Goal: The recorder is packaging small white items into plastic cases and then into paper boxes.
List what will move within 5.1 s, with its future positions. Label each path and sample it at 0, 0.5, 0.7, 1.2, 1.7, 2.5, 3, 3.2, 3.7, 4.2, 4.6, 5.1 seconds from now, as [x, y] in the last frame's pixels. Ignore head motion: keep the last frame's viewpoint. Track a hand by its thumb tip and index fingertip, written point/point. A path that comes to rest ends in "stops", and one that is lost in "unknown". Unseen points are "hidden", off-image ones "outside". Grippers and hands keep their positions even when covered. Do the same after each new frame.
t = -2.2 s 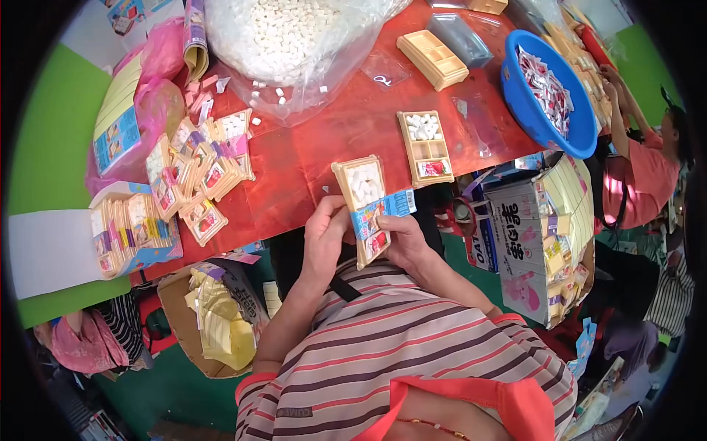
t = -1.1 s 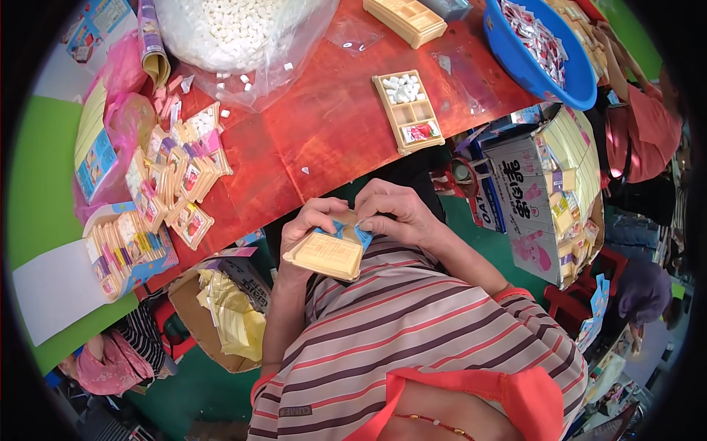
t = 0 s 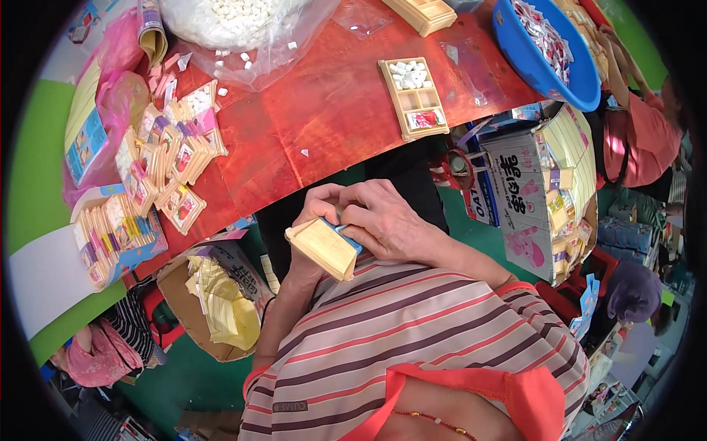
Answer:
beige candy case with blue label: [328, 246] [319, 224] [313, 213] [331, 160] [283, 114] [201, 77] stops
clear plastic lid: [361, 19] [361, 19] [361, 19] [361, 19] [361, 19] [361, 19] [361, 19] [361, 24] [353, 89] [373, 110] [341, 120] [382, 112]
left hand: [351, 232]/[337, 221] [333, 209]/[325, 207] [324, 197]/[321, 201] [337, 180]/[338, 153] [286, 184]/[247, 162] [329, 178]/[328, 148] [366, 164]/[372, 136] [358, 160]/[362, 132] [329, 110]/[338, 98] [342, 128]/[347, 127] [365, 148]/[341, 91] [376, 154]/[371, 107]
right hand: [346, 234]/[345, 220] [343, 205]/[345, 188] [345, 231]/[339, 201] [348, 178]/[344, 161] [297, 119]/[289, 104] [371, 104]/[382, 64] [372, 45]/[371, 39] [360, 48]/[356, 44] [417, 115]/[408, 115] [396, 126]/[391, 137] [372, 139]/[369, 149] [381, 144]/[376, 151]

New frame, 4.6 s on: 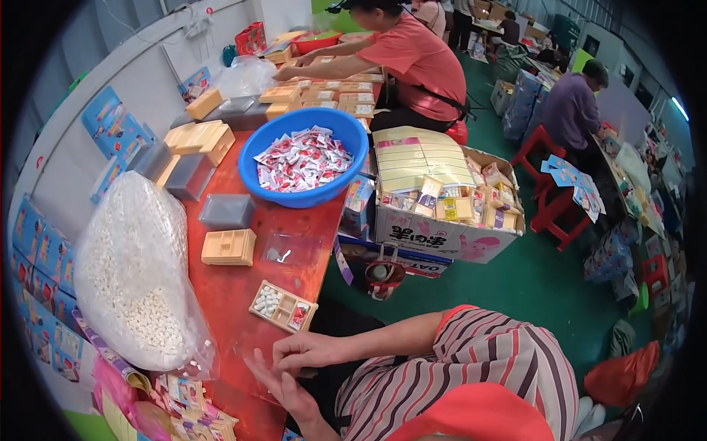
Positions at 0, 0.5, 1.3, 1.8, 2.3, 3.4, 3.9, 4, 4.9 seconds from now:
beige compartment case with white candies: [283, 308] [283, 308] [283, 308] [278, 308] [277, 306] [275, 324] stops
clear plastic lid: [256, 373] [269, 347] [272, 306] [276, 307] [275, 305] [275, 324] stops
purple label strip: [342, 262] hidden hidden hidden hidden [344, 257] [346, 271] [331, 282] [258, 359]
left hand: [278, 374]/[246, 353] [290, 368]/[268, 343] [305, 332]/[271, 321] [296, 331]/[275, 317] [307, 323]/[284, 311] [305, 333]/[275, 314] [279, 327]/[272, 316] [277, 327]/[271, 317] [259, 353]/[256, 338]
right hand: [279, 365]/[287, 367] [286, 361]/[289, 365] [287, 299]/[270, 272] [284, 293]/[275, 282] [290, 302]/[280, 292] [341, 237]/[339, 238] [348, 247]/[347, 250] [333, 254]/[332, 258] [261, 300]/[253, 286]

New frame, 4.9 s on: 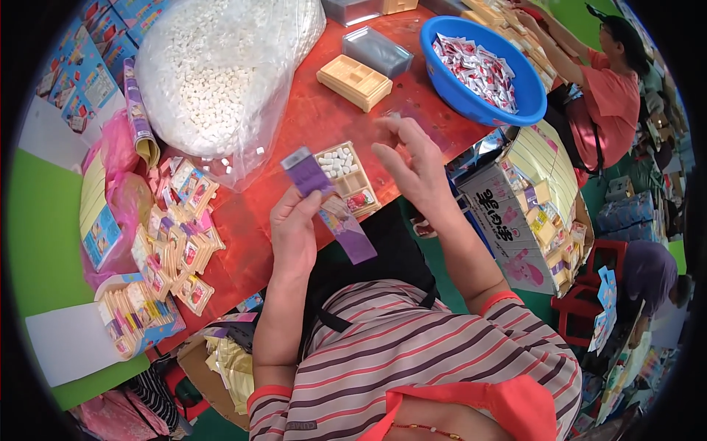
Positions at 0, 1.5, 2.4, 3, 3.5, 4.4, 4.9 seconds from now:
beige compartment case with white candies: [347, 182] [347, 182] [347, 182] [347, 182] [347, 182] [343, 189] [335, 199]
clear plastic lid: [347, 182] [347, 182] [347, 182] [347, 182] [347, 182] [343, 189] [335, 199]
purple label strip: [329, 205] [366, 231] [369, 233] [352, 195] [348, 188] [342, 192] [352, 190]
left hand: [320, 199]/[328, 182] [357, 242]/[364, 230] [347, 245]/[349, 239] [320, 208]/[319, 210] [320, 195]/[314, 198] [365, 228]/[349, 185] [353, 242]/[342, 198]
right hand: [377, 150]/[378, 130] [391, 224]/[391, 218] [398, 225]/[398, 218] [371, 179]/[375, 177] [363, 167]/[369, 168] [357, 169]/[364, 167] [379, 225]/[382, 225]

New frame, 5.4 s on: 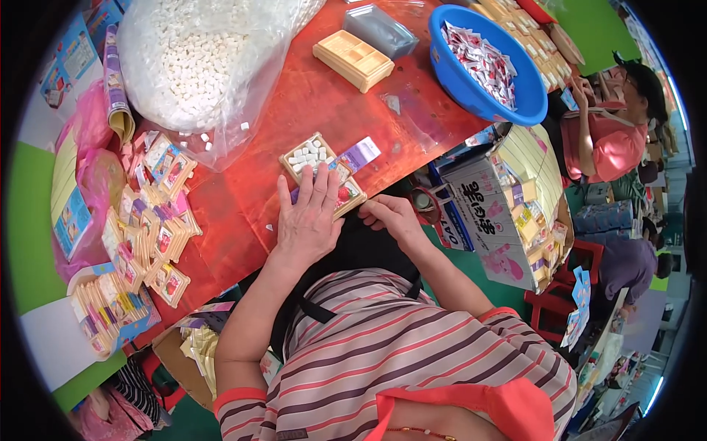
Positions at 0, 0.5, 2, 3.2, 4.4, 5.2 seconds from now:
beige compartment case with white candies: [323, 178] [323, 176] [347, 209] [334, 225] [320, 297] [321, 299]
clear plastic lid: [323, 178] [323, 176] [347, 209] [334, 225] hidden hidden
purple label strip: [343, 170] [344, 164] [360, 212] [354, 229] [342, 296] [336, 301]
right hand: [369, 202]/[360, 208] [361, 209]/[353, 213] [359, 218]/[353, 206] [349, 235]/[341, 222] [338, 290]/[338, 284] [331, 290]/[337, 279]

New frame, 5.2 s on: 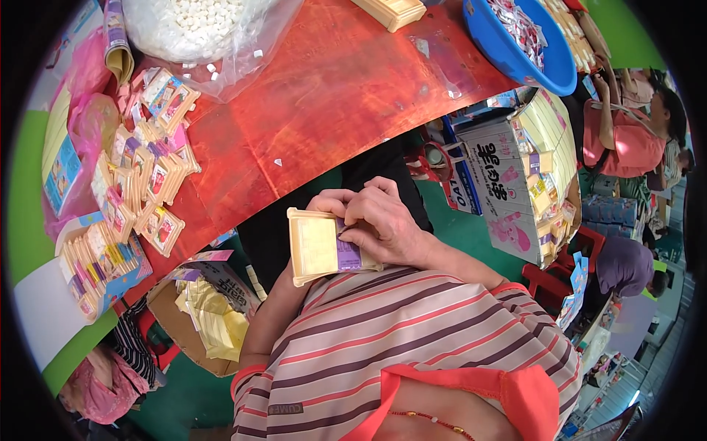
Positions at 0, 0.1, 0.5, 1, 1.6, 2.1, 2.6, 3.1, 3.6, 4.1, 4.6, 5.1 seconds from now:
beige compartment case with white candies: [334, 245] [335, 246] [337, 261] [338, 227] [306, 187] [301, 183] [310, 167] [343, 107] [350, 122] [350, 115] [313, 105] [241, 96]
purple label strip: [348, 249] [349, 250] [354, 256] [352, 229] [322, 190] [316, 186] [323, 174] [355, 111] [349, 123] [347, 119] [306, 117] [240, 109]
clear plastic lid: [442, 66] [442, 66] [442, 66] [442, 66] [442, 66] [442, 66] [442, 66] [442, 66] [442, 66] [442, 66] [444, 67] [415, 75]
left hand: [355, 235]/[344, 213] [356, 234]/[345, 214] [362, 243]/[350, 234] [329, 218]/[338, 184] [296, 190]/[305, 163] [289, 190]/[300, 164] [313, 189]/[306, 157] [296, 168]/[272, 137] [336, 145]/[335, 90] [334, 140]/[334, 94] [312, 133]/[298, 86] [255, 123]/[219, 88]
right hand: [343, 237]/[352, 224] [344, 239]/[352, 224] [348, 253]/[355, 218] [356, 217]/[358, 212] [326, 192]/[329, 159] [329, 185]/[325, 157] [337, 164]/[331, 154] [363, 135]/[364, 106] [355, 155]/[363, 93] [362, 153]/[370, 102] [448, 123]/[461, 104] [430, 119]/[431, 100]

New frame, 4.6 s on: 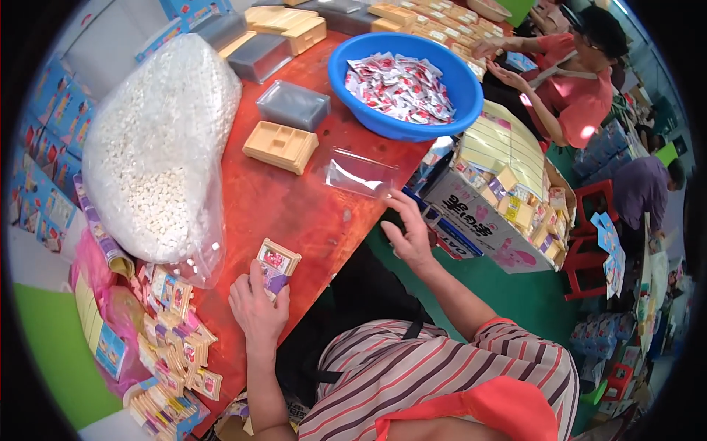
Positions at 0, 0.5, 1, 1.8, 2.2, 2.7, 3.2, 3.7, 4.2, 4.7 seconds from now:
beige compartment case with white candies: [272, 271] [219, 287] [167, 302] [173, 309] stops
purple label strip: [272, 281] [223, 295] [161, 291] [173, 318] [173, 318] hidden hidden hidden hidden hidden
clear plastic lid: [360, 174] [342, 196] [331, 212] [286, 252] [284, 253] [273, 290] [267, 287] stops
left hand: [284, 289]/[255, 261] [239, 299]/[202, 283] [163, 290]/[144, 293] [334, 349]/[327, 339] [308, 360]/[304, 355] [305, 303]/[286, 283] unknown
right hand: [385, 225]/[387, 201] [370, 229]/[361, 214] [361, 243]/[350, 232] [338, 284]/[318, 274] [321, 292]/[300, 270] [316, 290]/[301, 279] [294, 156]/[296, 153] [293, 161]/[295, 158] [294, 173]/[298, 159] [312, 160]/[310, 156]

